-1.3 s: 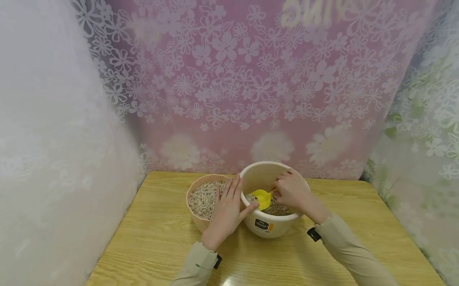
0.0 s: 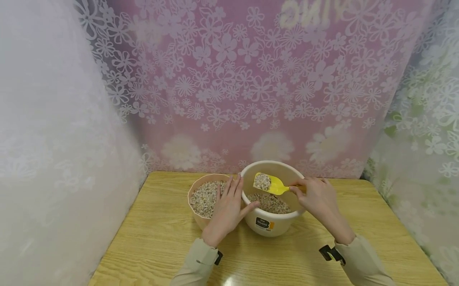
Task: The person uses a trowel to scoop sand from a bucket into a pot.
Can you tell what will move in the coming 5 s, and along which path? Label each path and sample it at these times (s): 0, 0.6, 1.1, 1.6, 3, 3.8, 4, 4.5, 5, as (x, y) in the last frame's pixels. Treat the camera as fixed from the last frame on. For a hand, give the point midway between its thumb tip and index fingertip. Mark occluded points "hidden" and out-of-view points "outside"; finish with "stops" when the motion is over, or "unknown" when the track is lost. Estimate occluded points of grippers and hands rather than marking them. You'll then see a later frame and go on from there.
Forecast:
yellow trowel with blue handle tip: (283, 188) (284, 190) (277, 187) (256, 186) (260, 158) (287, 182) (285, 192) (280, 197) (278, 193)
left hand: (255, 189) (213, 188) (204, 196) unknown
right hand: (293, 188) (296, 190) (288, 186) (267, 183) (272, 156) (300, 178) (296, 185) (291, 186) (288, 185)

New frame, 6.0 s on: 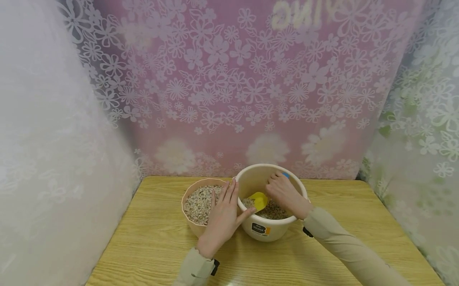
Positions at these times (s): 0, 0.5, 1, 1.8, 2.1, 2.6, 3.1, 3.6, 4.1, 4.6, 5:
yellow trowel with blue handle tip: (265, 198) (263, 202) (265, 198) (279, 188) (281, 191) (284, 190) (283, 190) (265, 183) (232, 190) (216, 192) (226, 188)
right hand: (275, 189) (270, 195) (272, 194) (288, 188) (291, 190) (295, 190) (293, 189) (276, 182) (244, 188) (229, 193) (238, 187)

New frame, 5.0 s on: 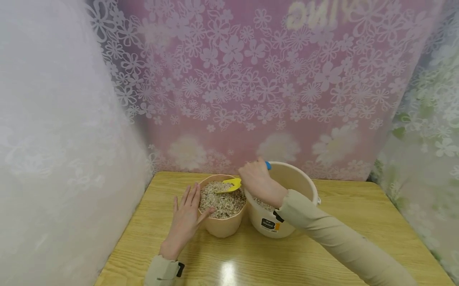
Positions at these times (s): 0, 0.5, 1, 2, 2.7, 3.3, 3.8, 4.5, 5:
yellow trowel with blue handle tip: (239, 183) (246, 189) (259, 175) (293, 197) (289, 201) (277, 203) (277, 194) (284, 188) (292, 188)
right hand: (250, 182) (258, 181) (271, 176) (302, 194) (298, 194) (284, 199) (284, 192) (294, 187) (303, 188)

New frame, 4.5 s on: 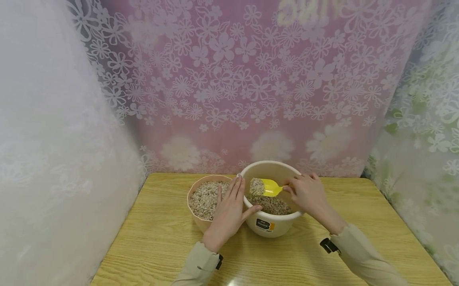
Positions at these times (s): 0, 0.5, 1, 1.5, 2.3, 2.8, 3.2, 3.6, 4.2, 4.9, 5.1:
yellow trowel with blue handle tip: (278, 188) (286, 188) (287, 189) (287, 189) (251, 188) (231, 194) (230, 195) (238, 184) (268, 170) (283, 188) (283, 191)
right hand: (288, 187) (296, 188) (298, 189) (297, 188) (262, 186) (241, 189) (237, 189) (250, 177) (279, 169) (294, 187) (293, 188)

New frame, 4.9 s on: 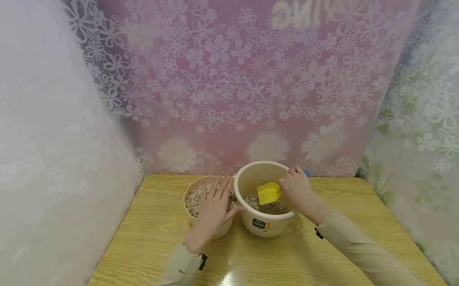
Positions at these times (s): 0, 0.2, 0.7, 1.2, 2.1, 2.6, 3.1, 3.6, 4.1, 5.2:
yellow trowel with blue handle tip: (278, 189) (278, 193) (272, 194) (269, 195) (266, 202) (269, 190) (281, 184) (285, 188) (285, 188) (244, 189)
right hand: (289, 188) (288, 189) (282, 187) (280, 188) (271, 197) (278, 188) (290, 183) (295, 189) (294, 189) (255, 186)

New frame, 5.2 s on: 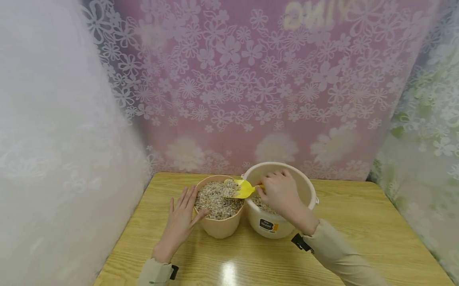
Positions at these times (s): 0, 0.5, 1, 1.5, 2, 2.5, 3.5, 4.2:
yellow trowel with blue handle tip: (252, 189) (236, 195) (244, 184) (258, 172) (288, 178) (289, 193) (278, 195) (272, 203)
right hand: (263, 186) (244, 189) (253, 177) (270, 171) (300, 177) (300, 193) (289, 189) (280, 200)

